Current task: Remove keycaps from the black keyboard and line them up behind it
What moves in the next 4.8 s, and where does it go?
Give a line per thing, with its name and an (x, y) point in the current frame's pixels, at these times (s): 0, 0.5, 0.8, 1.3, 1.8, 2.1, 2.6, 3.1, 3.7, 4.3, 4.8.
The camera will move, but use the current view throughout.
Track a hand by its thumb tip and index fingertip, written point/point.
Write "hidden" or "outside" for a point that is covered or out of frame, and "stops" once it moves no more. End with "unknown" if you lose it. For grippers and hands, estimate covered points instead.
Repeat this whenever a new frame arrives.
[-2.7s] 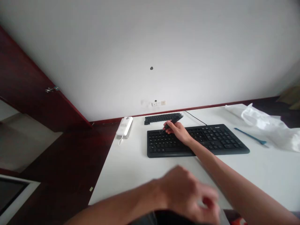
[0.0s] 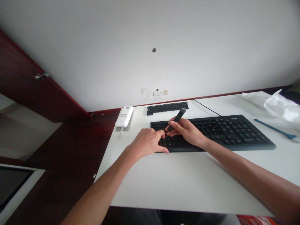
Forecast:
black keycap puller tool: (177, 119) (177, 119) (177, 119) (172, 123) (175, 125) (177, 123) (182, 114) (179, 117) (179, 117) (178, 118) (177, 119)
left hand: (169, 153)/(162, 139) (169, 153)/(163, 139) (169, 152)/(162, 138) (165, 142)/(163, 140) (167, 142)/(165, 141) (167, 142)/(166, 139) (169, 144)/(166, 135) (172, 148)/(167, 140) (169, 146)/(168, 141) (167, 146)/(169, 140) (167, 141)/(166, 136)
right hand: (169, 121)/(169, 125) (169, 122)/(169, 126) (168, 123)/(168, 128) (165, 132)/(163, 135) (170, 135)/(166, 139) (172, 132)/(166, 134) (176, 116)/(173, 123) (172, 122)/(171, 128) (172, 122)/(172, 127) (171, 123)/(172, 129) (171, 127)/(169, 131)

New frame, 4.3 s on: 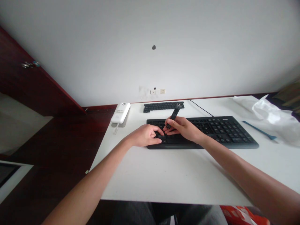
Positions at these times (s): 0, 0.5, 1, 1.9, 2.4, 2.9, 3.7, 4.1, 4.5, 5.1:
black keycap puller tool: (174, 116) (173, 117) (171, 120) (176, 115) (178, 112) (176, 114) (175, 117) (176, 120) (180, 118) (182, 110)
left hand: (162, 142)/(163, 137) (161, 137)/(161, 133) (165, 137)/(161, 137) (165, 137)/(162, 135) (172, 147)/(169, 135) (171, 148)/(169, 136) (170, 142)/(166, 134) (168, 137)/(166, 137) (169, 137)/(168, 136) (171, 138)/(169, 134)
right hand: (167, 120)/(167, 126) (166, 124)/(164, 128) (166, 130)/(163, 132) (172, 122)/(167, 127) (171, 117)/(170, 123) (169, 119)/(168, 124) (169, 126)/(167, 129) (172, 131)/(169, 133) (177, 126)/(170, 129) (175, 116)/(175, 120)

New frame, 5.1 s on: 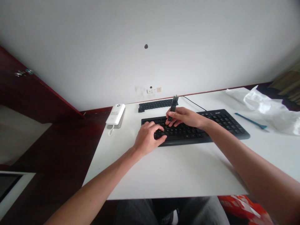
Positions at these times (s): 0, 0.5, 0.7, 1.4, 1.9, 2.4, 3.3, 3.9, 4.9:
black keycap puller tool: (173, 108) (173, 110) (172, 110) (169, 115) (177, 114) (178, 114) (177, 106) (168, 119) hidden
left hand: (165, 136)/(164, 132) (171, 141)/(167, 132) (170, 141)/(167, 132) (169, 140)/(167, 135) (169, 140)/(170, 135) (169, 140)/(170, 135) (142, 113)/(139, 121) (138, 108)/(137, 116) (136, 107)/(134, 115)
right hand: (167, 113)/(168, 118) (164, 116)/(167, 121) (164, 117)/(166, 121) (165, 125)/(165, 128) (171, 125)/(169, 129) (174, 123)/(170, 127) (174, 109)/(177, 109) (165, 121)/(163, 119) (151, 129)/(147, 129)

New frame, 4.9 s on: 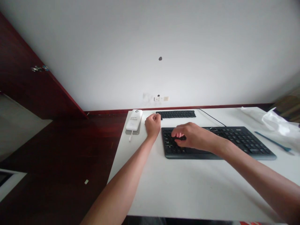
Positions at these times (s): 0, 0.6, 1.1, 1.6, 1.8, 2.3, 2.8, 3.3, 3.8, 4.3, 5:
black keycap: (174, 139) (167, 121) (166, 120) stops
black keycap: hidden hidden hidden hidden hidden hidden (181, 144) (175, 120) (169, 123) (169, 122) (167, 120)
right hand: (177, 139)/(172, 138) (171, 122)/(168, 120) (168, 121)/(169, 121) (167, 120)/(166, 121) (167, 120)/(166, 121) (166, 119)/(167, 120) (182, 145)/(178, 145) (175, 119)/(172, 120) (172, 121)/(168, 123) (171, 125)/(171, 124) (166, 123)/(171, 122)

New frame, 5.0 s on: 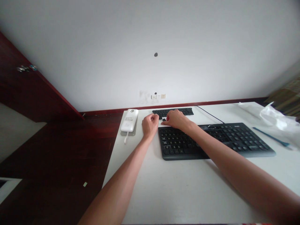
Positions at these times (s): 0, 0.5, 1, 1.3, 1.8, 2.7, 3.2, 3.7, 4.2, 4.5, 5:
black keycap: hidden hidden hidden hidden hidden (183, 146) (178, 121) (170, 120) (168, 120) (167, 118) (166, 118)
right hand: (163, 123)/(168, 122) (165, 120)/(168, 119) (166, 119)/(167, 119) (165, 119)/(167, 119) (167, 119)/(168, 118) (187, 147)/(181, 147) (178, 122)/(176, 122) (172, 122)/(170, 118) (170, 120)/(171, 122) (169, 119)/(170, 121) (169, 119)/(169, 120)

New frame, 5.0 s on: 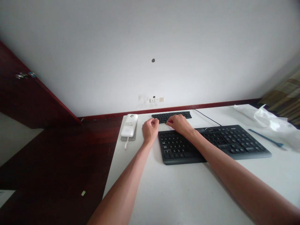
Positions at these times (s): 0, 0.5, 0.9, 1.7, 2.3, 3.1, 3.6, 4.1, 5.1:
black keycap puller tool: (203, 131) (203, 131) (203, 131) (203, 131) (203, 131) (203, 131) (203, 131) (203, 131) (225, 128)
black keycap: hidden hidden hidden (189, 149) (181, 128) (171, 124) (168, 122) (167, 121) (173, 122)
right hand: (168, 123)/(168, 124) (167, 122)/(168, 123) (168, 122)/(168, 123) (190, 150)/(186, 150) (182, 130)/(179, 130) (174, 126)/(174, 126) (170, 123)/(170, 124) (169, 122)/(170, 123) (203, 128)/(197, 125)

